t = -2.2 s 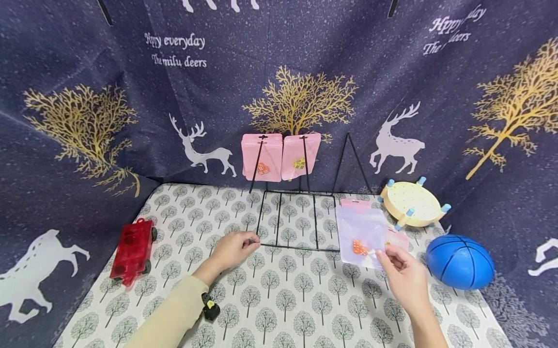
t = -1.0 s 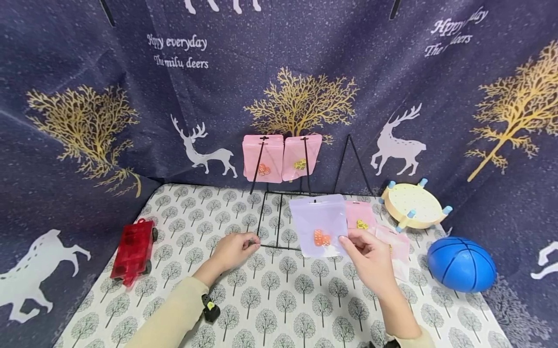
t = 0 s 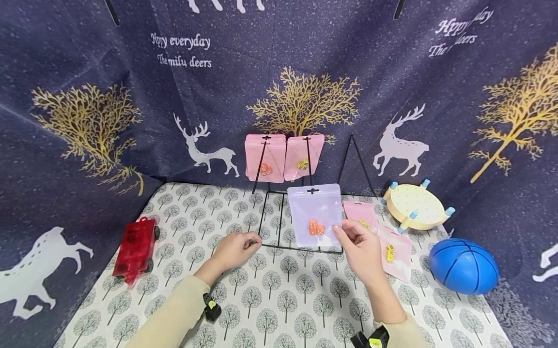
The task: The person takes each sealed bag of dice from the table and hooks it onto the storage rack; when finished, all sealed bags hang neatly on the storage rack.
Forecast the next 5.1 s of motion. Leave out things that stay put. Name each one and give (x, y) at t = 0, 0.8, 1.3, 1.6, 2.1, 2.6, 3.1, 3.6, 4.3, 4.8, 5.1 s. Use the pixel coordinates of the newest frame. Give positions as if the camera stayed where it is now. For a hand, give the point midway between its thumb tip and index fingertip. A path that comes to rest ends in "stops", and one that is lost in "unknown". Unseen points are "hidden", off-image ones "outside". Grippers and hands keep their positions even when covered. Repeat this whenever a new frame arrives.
purple sealed bag of orange dice: (315, 216) (309, 198) (307, 183) (306, 173) (305, 161) stops
right hand: (335, 228) (324, 211) (321, 195) (319, 186) (316, 173) (317, 179) (327, 197) (358, 224) (398, 253) stops

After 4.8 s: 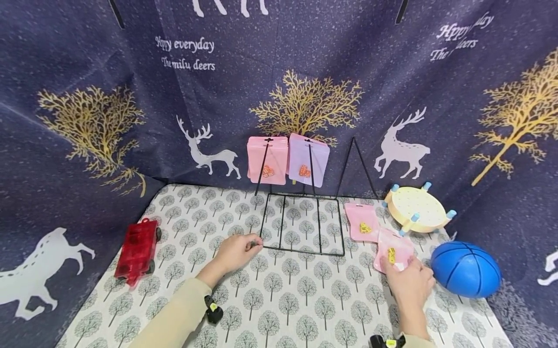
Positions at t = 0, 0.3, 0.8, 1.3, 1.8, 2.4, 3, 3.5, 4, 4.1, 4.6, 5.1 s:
pink sealed bag of yellow dice: (394, 251) (394, 251) (392, 252) (391, 253) (392, 253) (387, 244) (379, 237) (382, 234) (380, 227) (379, 226) (376, 222) (370, 210)
right hand: (400, 259) (401, 259) (402, 259) (396, 261) (399, 259) (398, 252) (388, 246) (390, 244) (387, 236) (387, 235) (383, 230) (377, 218)

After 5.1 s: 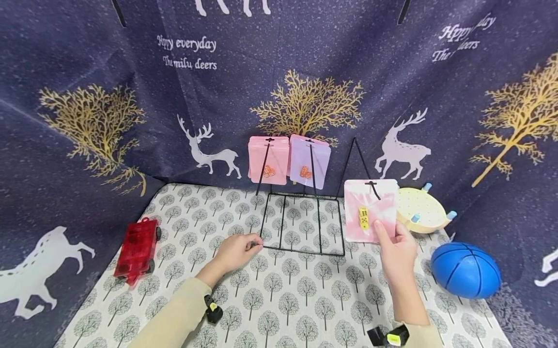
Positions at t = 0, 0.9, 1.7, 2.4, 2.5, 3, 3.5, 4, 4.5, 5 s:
pink sealed bag of yellow dice: (371, 211) (357, 177) (354, 166) stops
right hand: (378, 219) (363, 185) (356, 175) (356, 195) (356, 199) (362, 216) (368, 222) (370, 225) (371, 226) (368, 229)

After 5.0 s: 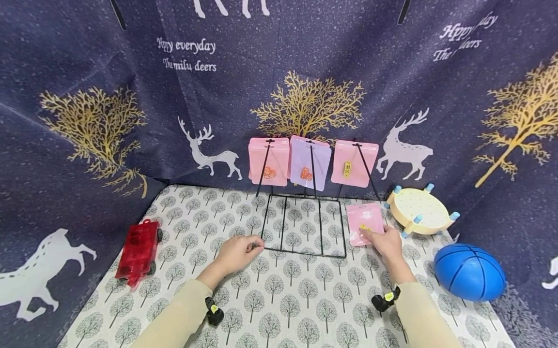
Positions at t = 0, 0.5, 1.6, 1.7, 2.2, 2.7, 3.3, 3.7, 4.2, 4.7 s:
pink sealed bag of yellow dice: (365, 223) (366, 223) (370, 226) (370, 226) (373, 230) (377, 227) (375, 221) (373, 218) (369, 212) (364, 197)
right hand: (370, 230) (372, 230) (376, 230) (376, 231) (379, 235) (379, 232) (376, 226) (375, 223) (371, 217) (368, 205)

